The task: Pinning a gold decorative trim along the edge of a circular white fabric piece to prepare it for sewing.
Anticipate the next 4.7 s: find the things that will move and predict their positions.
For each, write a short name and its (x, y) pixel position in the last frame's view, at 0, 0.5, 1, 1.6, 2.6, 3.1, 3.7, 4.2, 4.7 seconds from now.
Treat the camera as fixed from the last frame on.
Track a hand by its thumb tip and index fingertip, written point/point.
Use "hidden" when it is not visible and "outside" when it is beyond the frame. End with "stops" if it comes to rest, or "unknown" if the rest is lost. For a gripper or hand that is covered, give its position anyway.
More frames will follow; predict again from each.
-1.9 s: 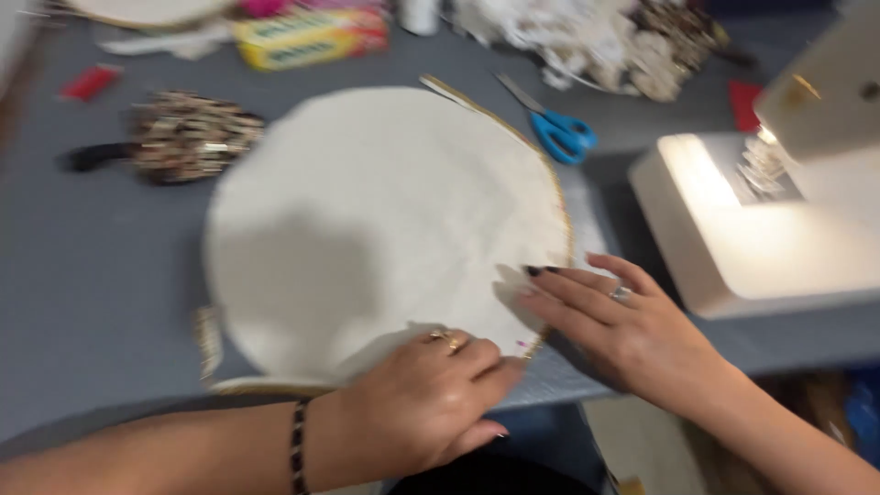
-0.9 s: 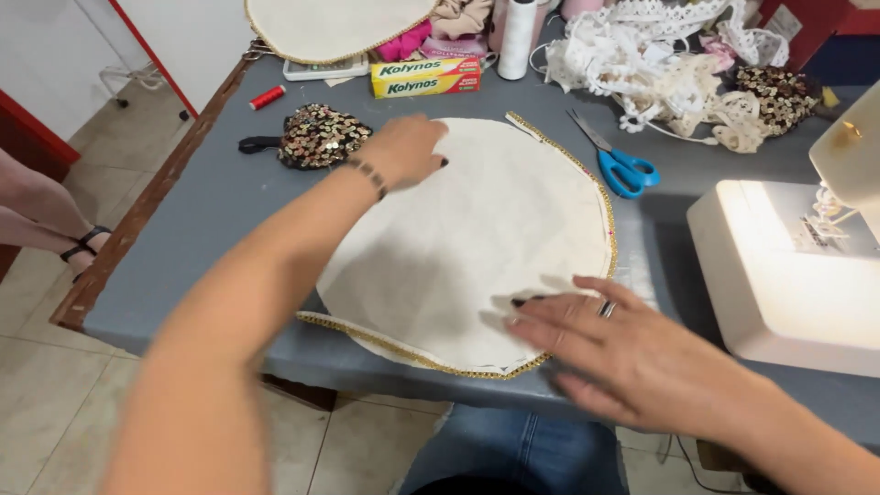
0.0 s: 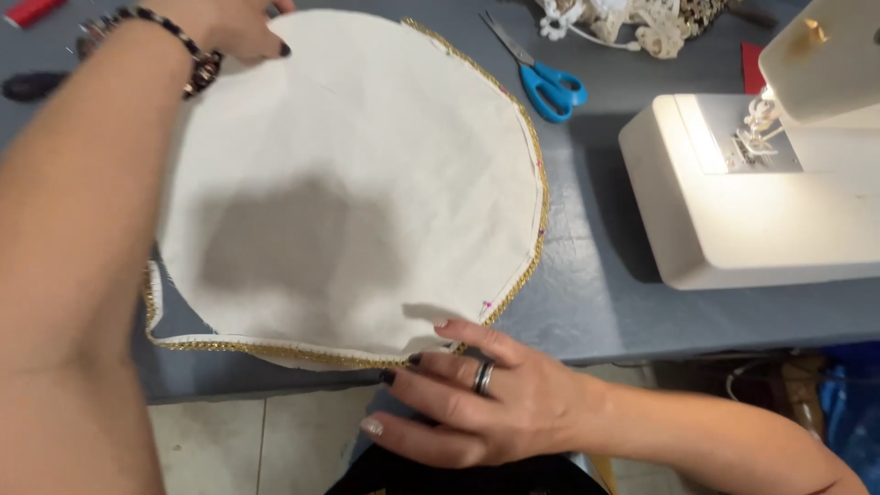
white fabric circle: (351, 190) (347, 198) (342, 211) (321, 206) (319, 216) stops
gold decorative trim: (509, 296) (509, 296) (509, 296) (520, 269) (528, 274) (530, 270) (539, 260) (530, 267) (513, 287)
right hand: (394, 422)/(375, 420) (449, 359)/(424, 362) (572, 249)/(527, 245) (553, 207)/(554, 231) (612, 272)/(541, 235) (592, 271)/(537, 248) (562, 294)/(529, 278) (540, 298)/(515, 291) (532, 322)/(500, 312)

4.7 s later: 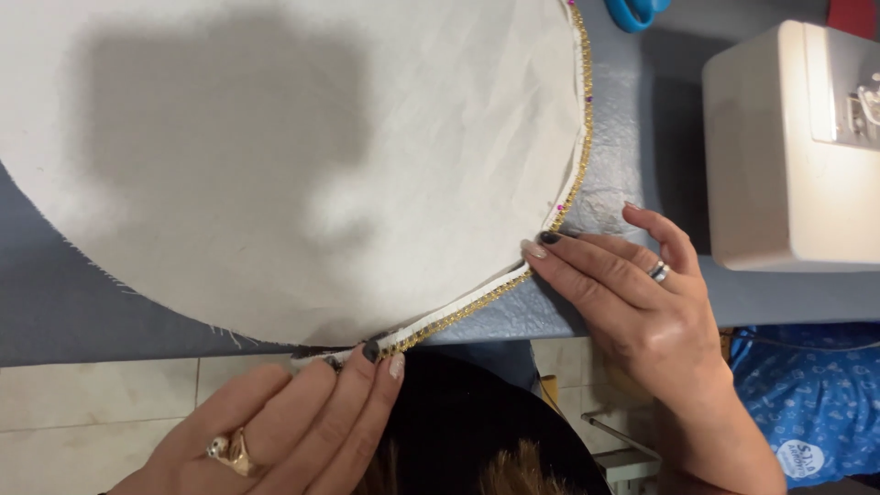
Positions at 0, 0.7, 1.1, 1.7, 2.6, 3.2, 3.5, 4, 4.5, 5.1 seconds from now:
gold decorative trim: (558, 223) (550, 224) (551, 224) (545, 224) (539, 225) (549, 229) (559, 231) (563, 238) (557, 229) (549, 233)
left hand: (366, 407)/(393, 367) (376, 431)/(389, 383) (344, 409)/(378, 372) (365, 386)/(377, 372) (343, 398)/(355, 371) (323, 392)/(344, 365) (130, 372)/(153, 324) (118, 317)/(141, 229) (416, 400)/(441, 348) (421, 389)/(437, 347)
right hand: (572, 267)/(533, 250) (551, 277)/(527, 265) (550, 293)/(526, 279) (486, 339)/(459, 315) (440, 349)/(419, 337) (409, 379)/(402, 339) (414, 362)/(405, 339) (412, 349)/(406, 346) (467, 374)/(469, 344) (482, 378)/(495, 310)

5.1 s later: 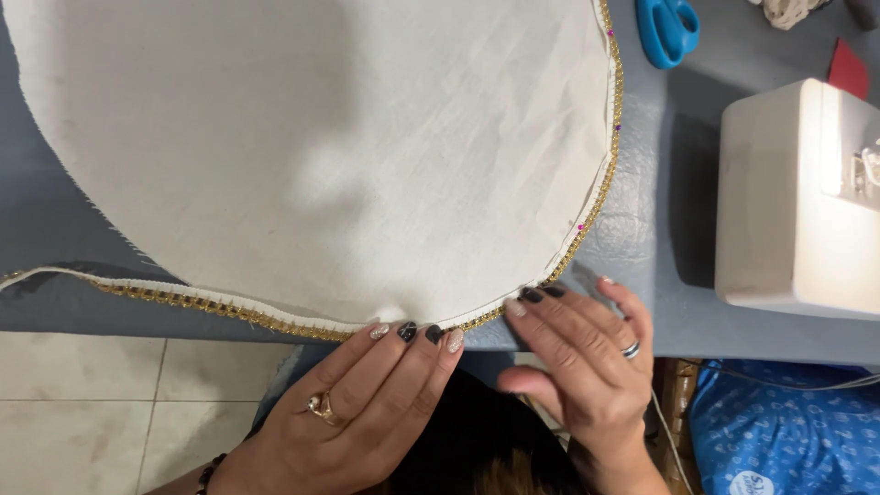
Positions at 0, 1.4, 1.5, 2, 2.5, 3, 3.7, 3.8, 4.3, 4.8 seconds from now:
gold decorative trim: (576, 243) (570, 255) (574, 273) (558, 328) (452, 357) (466, 344) (556, 270) (556, 263) (562, 255) (559, 253)
blue-headed sewing pin: hidden hidden hidden hidden hidden outside (551, 313) (567, 317) (494, 315) (481, 312)
left hand: (438, 385)/(457, 345) (430, 400)/(441, 346) (433, 392)/(439, 356) (444, 368)/(441, 357) (419, 351)/(408, 361) (432, 343)/(434, 339) (398, 348)/(443, 339) (404, 345)/(446, 334) (431, 358)/(449, 330) (436, 361)/(446, 327)
right hand: (495, 380)/(513, 314) (459, 405)/(466, 336) (460, 410)/(463, 344) outside outside outside (568, 332)/(557, 304) (586, 336)/(577, 316) (522, 310)/(508, 314) (515, 303)/(490, 307)

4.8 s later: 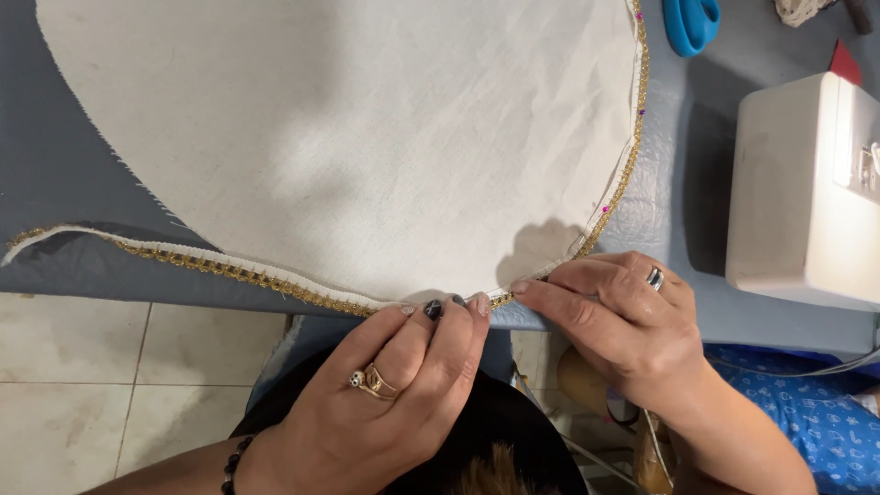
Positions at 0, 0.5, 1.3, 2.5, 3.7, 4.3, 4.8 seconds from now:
white fabric circle: (338, 83) (338, 83) (338, 83) (338, 83) (354, 66) (371, 64) (373, 81)
gold decorative trim: (597, 231) (603, 233) (607, 233) (606, 234) (616, 237) (625, 242) (624, 241)
blue-headed sewing pin: (512, 290) (507, 293) (510, 297) (501, 300) (507, 302) (534, 298) (491, 303)
left hand: (473, 336)/(483, 302) (472, 336)/(488, 302) (467, 325)/(491, 304) (469, 332)/(490, 304) (478, 327)/(485, 315) (478, 347)/(483, 320) (460, 306)/(458, 316)
right hand: (544, 282)/(522, 285) (547, 294)/(519, 288) (541, 302)/(524, 291) (529, 309)/(520, 295) (529, 310)/(520, 295) (561, 310)/(549, 300) (504, 321)/(508, 298)

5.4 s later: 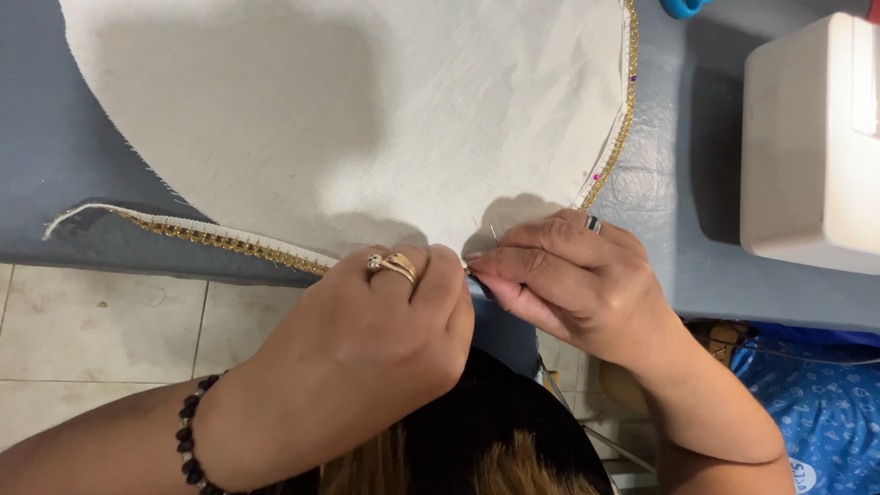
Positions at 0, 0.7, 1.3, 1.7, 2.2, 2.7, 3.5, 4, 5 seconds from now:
white fabric circle: (344, 62) (344, 59) (331, 43) (332, 46) (336, 44) (335, 43) (335, 43) (353, 28) (387, 16)
gold decorative trim: (591, 197) (590, 202) (580, 178) (583, 176) (583, 177) (583, 181) (592, 168) (606, 186) (632, 169)
blue-headed sewing pin: (467, 264) (469, 265) (509, 253) (489, 266) (487, 265) (485, 268) (563, 225) stops
left hand: (421, 265)/(415, 317) (442, 258)/(422, 290) (443, 272)/(445, 252) (461, 259)/(449, 240) (469, 256)/(461, 238) (466, 266)/(453, 246) (460, 252)/(445, 252) (477, 268)/(480, 249) (435, 291)/(449, 265)
right hand: (482, 271)/(489, 257) (474, 275)/(488, 260) (538, 250)/(525, 251) (541, 244)/(503, 245) (526, 249)/(495, 246) (509, 256)/(509, 245) (522, 276)/(518, 222) (558, 224)/(533, 226) (569, 291)/(547, 230)

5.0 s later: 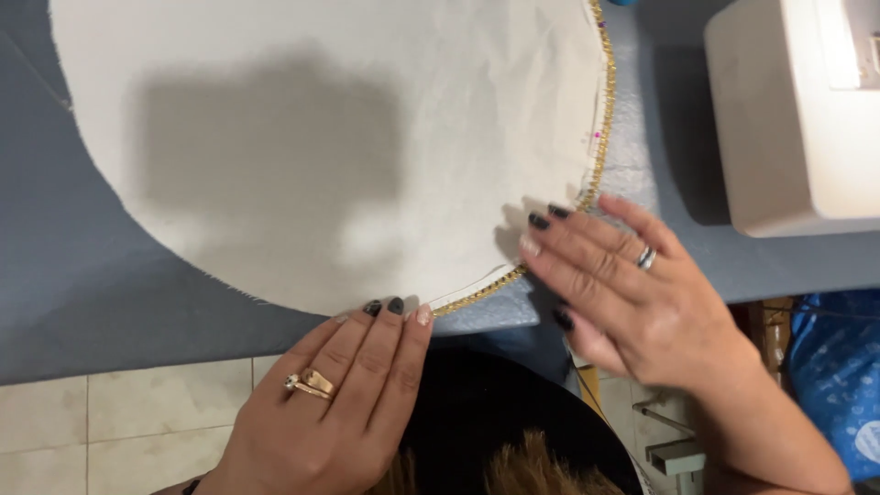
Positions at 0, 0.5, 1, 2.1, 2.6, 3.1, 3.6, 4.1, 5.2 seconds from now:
white fabric circle: (327, 89) (331, 89) (331, 89) (331, 89) (341, 103) (346, 107) (350, 111) (349, 107) (325, 105)
gold decorative trim: (594, 186) (549, 191) (572, 187) (574, 187) (563, 197) (570, 208) (571, 211) (572, 210) (552, 186)
left hand: (418, 341)/(425, 315) (352, 377)/(373, 312) (277, 348)/(292, 303) (402, 325)/(408, 299) (391, 318)/(404, 295) (386, 306)/(394, 303) (388, 311)/(393, 309) (372, 297)/(377, 316) (393, 331)/(396, 294)
right hand: (559, 312)/(525, 256) (483, 309)/(459, 284) (488, 305)/(468, 291) (459, 307)/(454, 291) (453, 314)/(447, 301) (437, 321)/(436, 298) (425, 310)/(428, 306) (420, 312)/(431, 302) (449, 302)/(445, 297)

